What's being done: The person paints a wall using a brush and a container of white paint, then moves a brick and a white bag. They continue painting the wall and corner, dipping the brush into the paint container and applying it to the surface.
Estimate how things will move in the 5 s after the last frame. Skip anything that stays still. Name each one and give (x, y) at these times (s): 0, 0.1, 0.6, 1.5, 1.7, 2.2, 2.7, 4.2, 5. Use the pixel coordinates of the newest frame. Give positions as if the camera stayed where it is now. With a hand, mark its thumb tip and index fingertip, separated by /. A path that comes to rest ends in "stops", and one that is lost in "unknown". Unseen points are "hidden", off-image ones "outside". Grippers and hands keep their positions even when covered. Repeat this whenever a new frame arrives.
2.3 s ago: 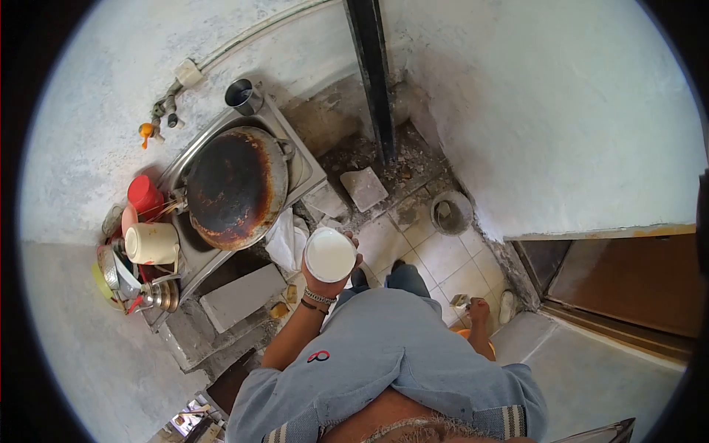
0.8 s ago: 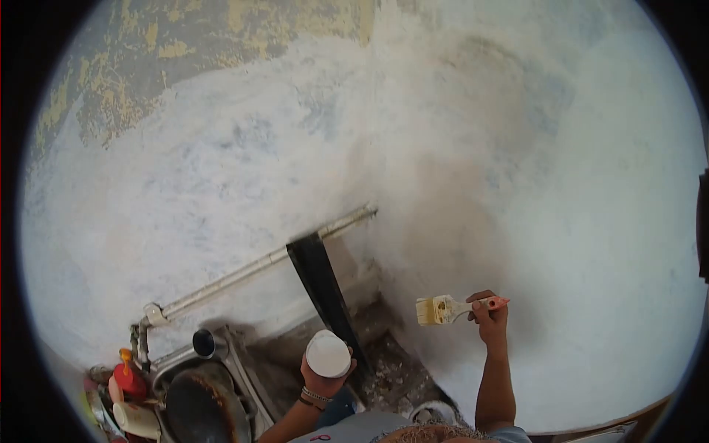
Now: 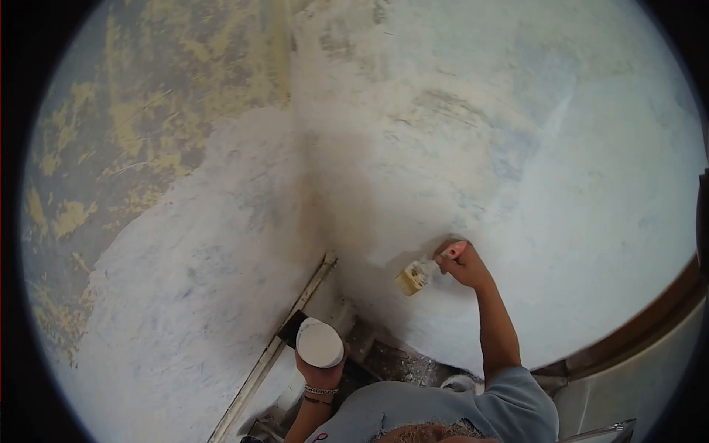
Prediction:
white plastic paint container: (319, 343) (320, 341) (330, 328) (333, 270) (329, 248) (321, 190) (319, 196) (293, 352) (302, 359)
paintbrush with red-tipped handle: (427, 269) (428, 270) (419, 272) (341, 252) (350, 226) (337, 143) (308, 81) (293, 63) (281, 156)
left hand: (296, 343)/(318, 328) (296, 341)/(319, 326) (303, 326)/(323, 311) (304, 271)/(326, 257) (299, 252)/(322, 237) (291, 199)/(311, 185) (289, 205)/(310, 192) (265, 354)/(284, 338) (272, 360)/(293, 344)
right hand: (438, 258)/(441, 262) (436, 259)/(439, 262) (449, 259)/(443, 265) (354, 252)/(354, 248) (365, 230)/(359, 223) (352, 139)/(349, 136) (319, 61)/(322, 67) (295, 51)/(302, 50) (294, 165)/(299, 164)

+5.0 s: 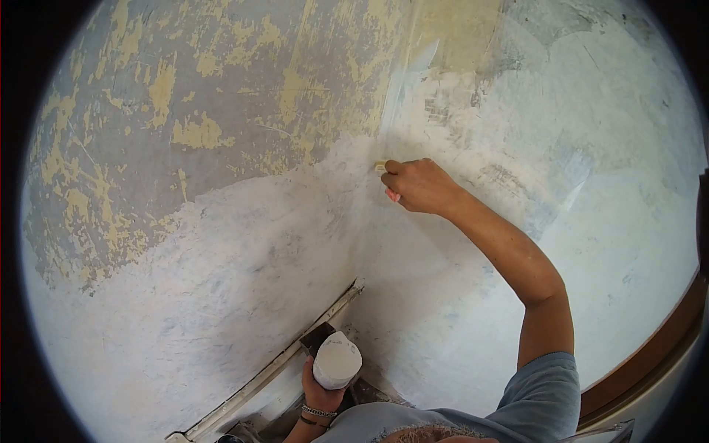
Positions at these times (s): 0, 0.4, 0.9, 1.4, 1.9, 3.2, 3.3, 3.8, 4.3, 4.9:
white plastic paint container: (337, 361) (336, 360) (341, 361) (342, 360) (346, 364) (328, 382) (330, 381) (332, 380) (328, 377) (334, 352)
paintbrush with red-tipped handle: (388, 181) (434, 26) (422, 102) (457, 140) (491, 66) (407, 209) (413, 178) (414, 103) (391, 222) (401, 225)
left hand: (308, 357)/(329, 346) (307, 357)/(329, 346) (312, 357)/(334, 347) (314, 357)/(336, 348) (317, 360)/(340, 351) (299, 377)/(321, 366) (300, 378)/(323, 366) (304, 377)/(325, 364) (301, 373)/(321, 361) (305, 350)/(324, 335)
right hand: (397, 191)/(400, 191) (433, 29)/(437, 28) (420, 107)/(422, 105) (466, 158)/(459, 153) (499, 71)/(497, 67) (415, 219)/(410, 204) (423, 190)/(418, 176) (411, 117)/(415, 103) (399, 235)/(396, 223) (409, 232)/(410, 221)

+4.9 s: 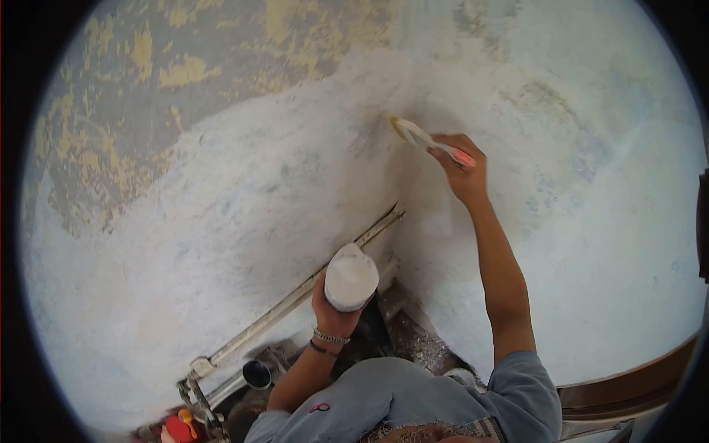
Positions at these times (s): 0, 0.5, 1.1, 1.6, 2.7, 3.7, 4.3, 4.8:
white plastic paint container: (350, 278) (356, 265) (357, 247) (365, 221) (367, 224) (316, 295) (318, 306) (321, 307)
paintbrush with red-tipped handle: (427, 141) (409, 236) (388, 224) (432, 215) (432, 6) outside outside (404, 87)
left hand: (319, 274)/(343, 260) (325, 262)/(349, 248) (329, 245)/(354, 231) (337, 221)/(360, 209) (335, 224)/(358, 209) (289, 300)/(308, 281) (292, 309)/(309, 292) (294, 309)/(312, 293)
right hand: (436, 149)/(437, 137) (426, 221)/(425, 219) (403, 229)/(402, 219) (457, 219)/(455, 210) (454, 6)/(443, 1) (463, 1)/outside outside (423, 107)/(417, 86)

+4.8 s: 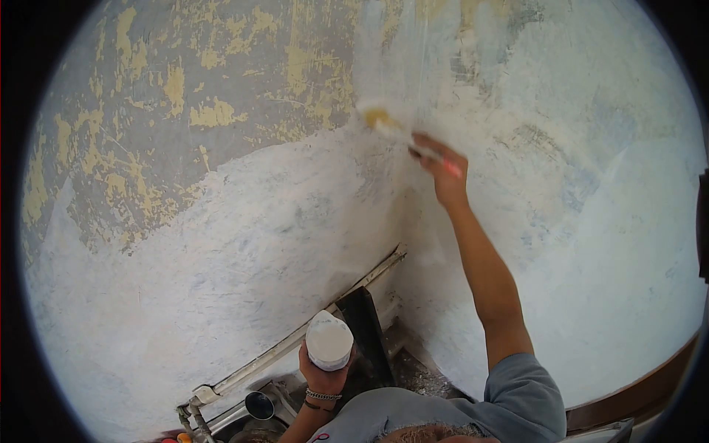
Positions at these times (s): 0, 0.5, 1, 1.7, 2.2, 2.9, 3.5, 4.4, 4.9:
paintbrush with red-tipped handle: (408, 138) (400, 87) (377, 200) (405, 208) (400, 152) (448, 86) (430, 146) (448, 52) (330, 204)
right hand: (425, 157)/(420, 137) (423, 105)/(411, 86) (391, 219)/(388, 209) (411, 197)/(411, 201) (417, 163)/(413, 160) (460, 87)/(456, 86) (428, 153)/(428, 151) (440, 71)/(440, 71) (329, 197)/(335, 196)

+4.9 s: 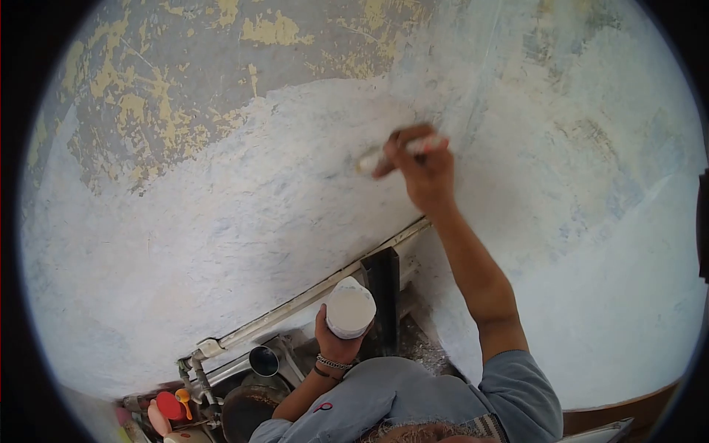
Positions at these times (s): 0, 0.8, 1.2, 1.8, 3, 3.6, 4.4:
white plastic paint container: (349, 309) (350, 289) (391, 265) (435, 243) (470, 198) (496, 161) (431, 256)
paintbrush with red-tipped handle: (397, 154) (452, 166) (506, 190) (531, 213) (527, 201) (572, 135) (569, 31)
left hand: (322, 306)/(343, 292) (323, 288)/(342, 274) (360, 260)/(382, 249) (404, 236)/(427, 227) (443, 191)/(466, 187) (466, 155)/(488, 151) (401, 245)/(425, 239)
right hand: (396, 146)/(402, 146) (473, 166)/(462, 152) (512, 207)/(513, 190) (552, 206)/(551, 202) (540, 218)/(535, 202) (594, 153)/(584, 136) (579, 25)/(574, 20)

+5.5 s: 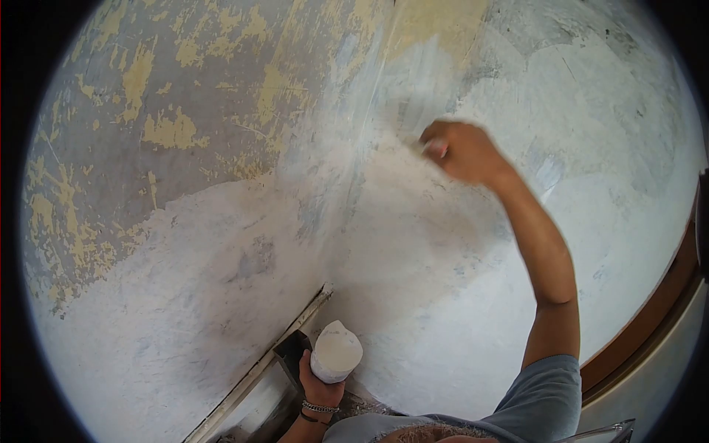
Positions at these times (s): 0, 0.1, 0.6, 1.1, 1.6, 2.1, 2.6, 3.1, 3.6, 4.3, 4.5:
white plastic paint container: (335, 353) (335, 353) (333, 354) (331, 356) (332, 357) (331, 363) (323, 370) (325, 372) (332, 379) (341, 372) (347, 362)
paintbrush with red-tipped handle: (431, 147) (452, 101) (456, 104) (467, 121) (469, 100) (436, 61) (373, 243) (490, 108) (425, 307) (449, 311) (469, 284)
left hand: (303, 352)/(324, 339) (302, 353)/(324, 341) (301, 353)/(324, 341) (299, 356)/(321, 344) (299, 358)/(320, 345) (298, 361)/(320, 350) (290, 370)/(312, 357) (294, 371)/(315, 358) (305, 374)/(323, 364) (313, 368)/(332, 358) (319, 359)/(338, 349)
right hand: (432, 150)/(428, 141) (457, 98)/(456, 95) (467, 128)/(462, 115) (474, 122)/(472, 115) (477, 120)/(467, 106) (443, 84)/(438, 69) (379, 242)/(381, 240) (488, 120)/(485, 110) (434, 318)/(432, 307) (457, 322)/(457, 308) (477, 301)/(476, 288)

